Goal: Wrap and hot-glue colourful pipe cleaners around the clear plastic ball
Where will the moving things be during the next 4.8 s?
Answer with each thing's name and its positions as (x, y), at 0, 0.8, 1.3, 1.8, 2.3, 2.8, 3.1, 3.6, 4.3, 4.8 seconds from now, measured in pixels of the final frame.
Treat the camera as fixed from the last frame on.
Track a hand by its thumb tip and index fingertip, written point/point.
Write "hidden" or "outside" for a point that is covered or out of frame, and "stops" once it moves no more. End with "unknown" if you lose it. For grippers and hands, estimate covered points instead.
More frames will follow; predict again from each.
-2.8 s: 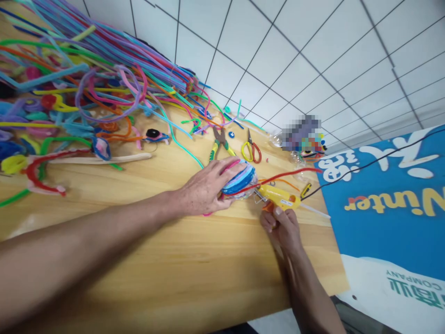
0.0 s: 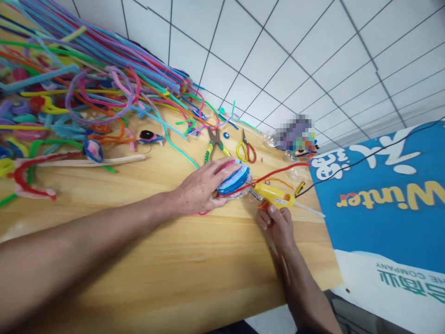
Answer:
left hand: (228, 195)/(242, 165) (227, 196)/(243, 165) (227, 196)/(243, 165) (226, 196)/(243, 166) (226, 195)/(241, 163) (222, 193)/(238, 164) (220, 193)/(237, 164) (220, 192)/(231, 159) stops
right hand: (269, 204)/(264, 210) (271, 204)/(267, 210) (271, 201)/(271, 211) (270, 199)/(270, 209) (267, 202)/(266, 216) (272, 200)/(258, 206) (269, 199)/(256, 208) (272, 198)/(255, 202) stops

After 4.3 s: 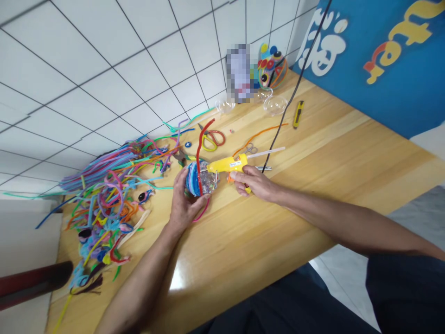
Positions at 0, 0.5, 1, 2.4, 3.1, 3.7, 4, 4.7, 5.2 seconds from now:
right hand: (226, 173)/(232, 181) (226, 172)/(235, 181) (227, 172)/(234, 181) (226, 173)/(238, 180) (227, 176)/(233, 185) (226, 183)/(239, 193) (226, 177)/(236, 186) (226, 174)/(239, 183) (231, 171)/(245, 177)

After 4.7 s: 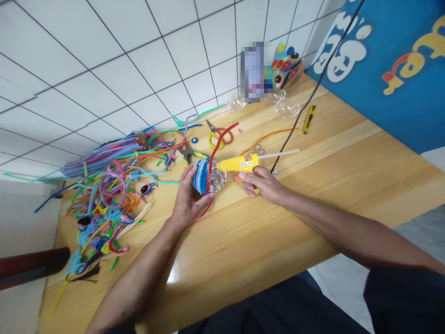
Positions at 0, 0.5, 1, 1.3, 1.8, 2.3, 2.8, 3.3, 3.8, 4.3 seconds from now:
right hand: (236, 173)/(246, 184) (240, 171)/(252, 178) (240, 173)/(251, 180) (240, 173)/(249, 180) (241, 173)/(250, 182) (241, 173)/(249, 181) (241, 173)/(254, 183) (243, 173)/(253, 182) (242, 173)/(259, 182) (241, 175)/(251, 184)

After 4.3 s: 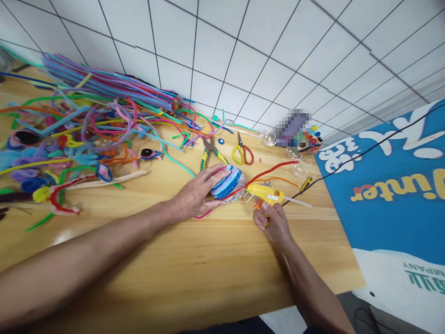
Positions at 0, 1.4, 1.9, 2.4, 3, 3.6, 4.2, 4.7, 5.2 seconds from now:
right hand: (262, 201)/(258, 211) (257, 206)/(251, 213) (257, 207)/(252, 211) (263, 201)/(269, 215) (264, 201)/(269, 215) (263, 202)/(266, 215) (260, 203)/(261, 212) (260, 203)/(257, 210) (254, 208)/(250, 210)

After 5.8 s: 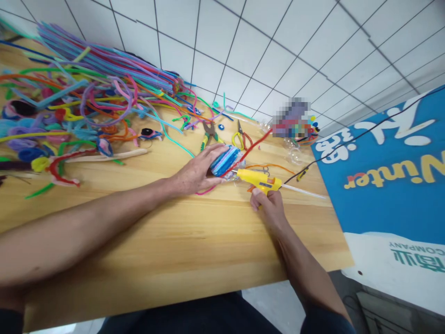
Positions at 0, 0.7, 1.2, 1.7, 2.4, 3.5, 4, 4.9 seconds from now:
right hand: (252, 187)/(250, 195) (254, 183)/(256, 197) (255, 183)/(255, 196) (255, 183)/(256, 203) (254, 184)/(253, 201) (252, 183)/(252, 202) (252, 184)/(253, 205) (250, 186)/(252, 206)

